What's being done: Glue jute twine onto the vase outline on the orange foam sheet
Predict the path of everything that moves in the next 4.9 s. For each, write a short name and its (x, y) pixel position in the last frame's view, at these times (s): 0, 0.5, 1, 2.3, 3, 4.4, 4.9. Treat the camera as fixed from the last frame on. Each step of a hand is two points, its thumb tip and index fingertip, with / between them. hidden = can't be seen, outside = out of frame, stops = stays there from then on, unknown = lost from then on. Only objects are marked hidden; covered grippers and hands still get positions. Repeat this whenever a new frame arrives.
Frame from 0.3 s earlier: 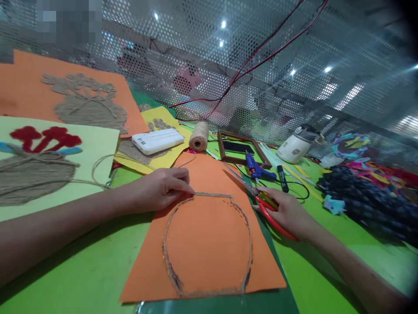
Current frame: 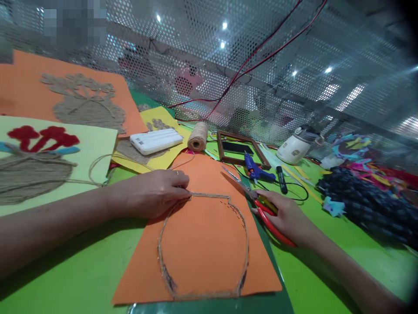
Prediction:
scissors with red and yellow handles: (253, 197) (254, 197) (253, 197) (255, 196) (262, 200) (268, 211) (268, 211)
left hand: (186, 199)/(183, 206) (183, 198)/(186, 204) (182, 194)/(190, 200) (182, 179)/(183, 181) (180, 178)/(185, 173) (176, 179)/(180, 183) (181, 187)/(177, 189)
right hand: (257, 208)/(252, 191) (257, 209)/(252, 193) (258, 209)/(253, 192) (260, 206)/(257, 192) (267, 209)/(260, 196) unknown

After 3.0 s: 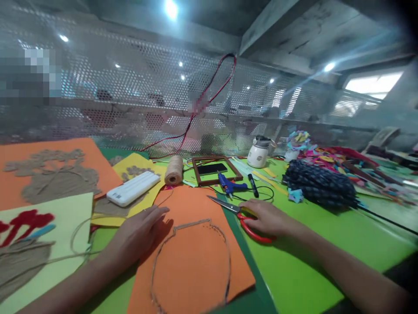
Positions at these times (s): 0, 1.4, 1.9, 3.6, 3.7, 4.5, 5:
scissors with red and yellow handles: (239, 212) (244, 219) stops
black smartphone: (212, 168) (212, 168) (212, 168) hidden hidden (194, 262) (171, 202)
left hand: (164, 219)/(168, 213) (160, 221)/(165, 223) (166, 226)/(164, 230) (155, 220)/(165, 202) (154, 217)/(163, 197) (160, 234)/(205, 272) (150, 194)/(182, 196)

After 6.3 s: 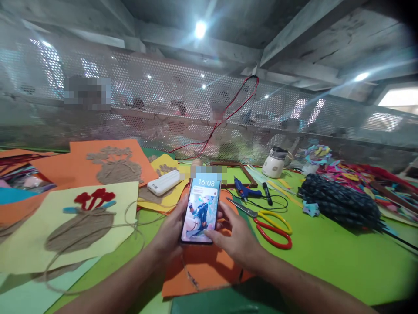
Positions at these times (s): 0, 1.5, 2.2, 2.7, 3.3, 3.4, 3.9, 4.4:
black smartphone: (201, 209) (201, 209) (196, 204) (200, 208) (197, 204) stops
right hand: (206, 233)/(207, 210) (200, 255)/(201, 240) (208, 248)/(208, 242) (203, 249)/(203, 235) (205, 256)/(207, 253) (209, 253)/(214, 258) (224, 225)/(214, 217) (213, 243)/(212, 243)

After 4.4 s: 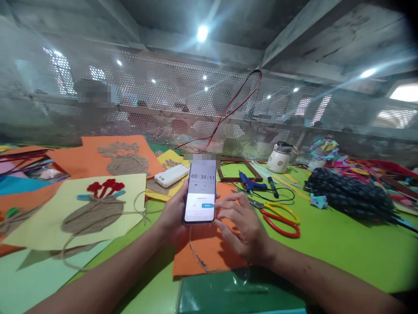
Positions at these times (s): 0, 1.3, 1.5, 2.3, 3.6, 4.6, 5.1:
black smartphone: (201, 190) (201, 190) (203, 192) (209, 197) (207, 196) stops
left hand: (192, 182)/(212, 186) (192, 182)/(212, 187) (194, 184)/(213, 186) (200, 189)/(217, 189) (200, 188)/(217, 190) stops
right hand: (221, 224)/(220, 224) (220, 226)/(218, 225) (222, 222)/(216, 210) (226, 211)/(225, 195) (224, 218)/(224, 207) (228, 213)/(228, 214) (227, 198)/(221, 202)

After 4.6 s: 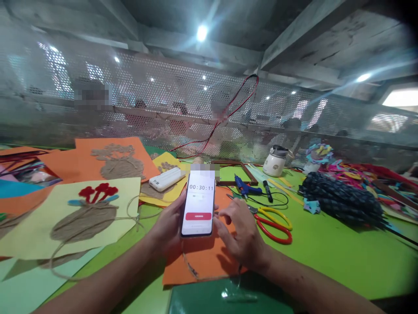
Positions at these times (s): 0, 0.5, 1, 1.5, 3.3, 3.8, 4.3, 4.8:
black smartphone: (199, 201) (198, 203) (200, 206) (200, 208) hidden hidden (182, 153) (181, 160)
left hand: (191, 193)/(208, 195) (191, 193)/(208, 193) (194, 195)/(210, 196) (195, 195)/(211, 196) (191, 195)/(196, 196) (196, 196)/(200, 200) (198, 199)/(205, 206) (198, 201)/(207, 209)
right hand: (220, 221)/(220, 223) (220, 206)/(215, 209) (215, 208)/(211, 220) (213, 206)/(204, 207) unknown

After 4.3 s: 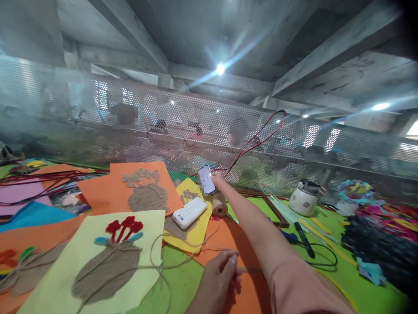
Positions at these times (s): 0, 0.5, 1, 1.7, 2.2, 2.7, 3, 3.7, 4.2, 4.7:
left hand: (241, 254)/(241, 257) (239, 255)/(242, 261) (236, 253)/(240, 261) (273, 279)/(269, 289) (286, 283)/(272, 282) (277, 296)/(266, 300) outside (289, 310)/(274, 313) (281, 301)/(271, 304) (285, 311)/(277, 313)
right hand: (206, 174)/(209, 172) (202, 180)/(204, 178) (206, 174)/(208, 172) (262, 288)/(266, 292) (275, 279)/(277, 273) (273, 294)/(268, 283) outside/(272, 295) (286, 308)/(276, 291) (283, 305)/(271, 289) (284, 310)/(273, 295)

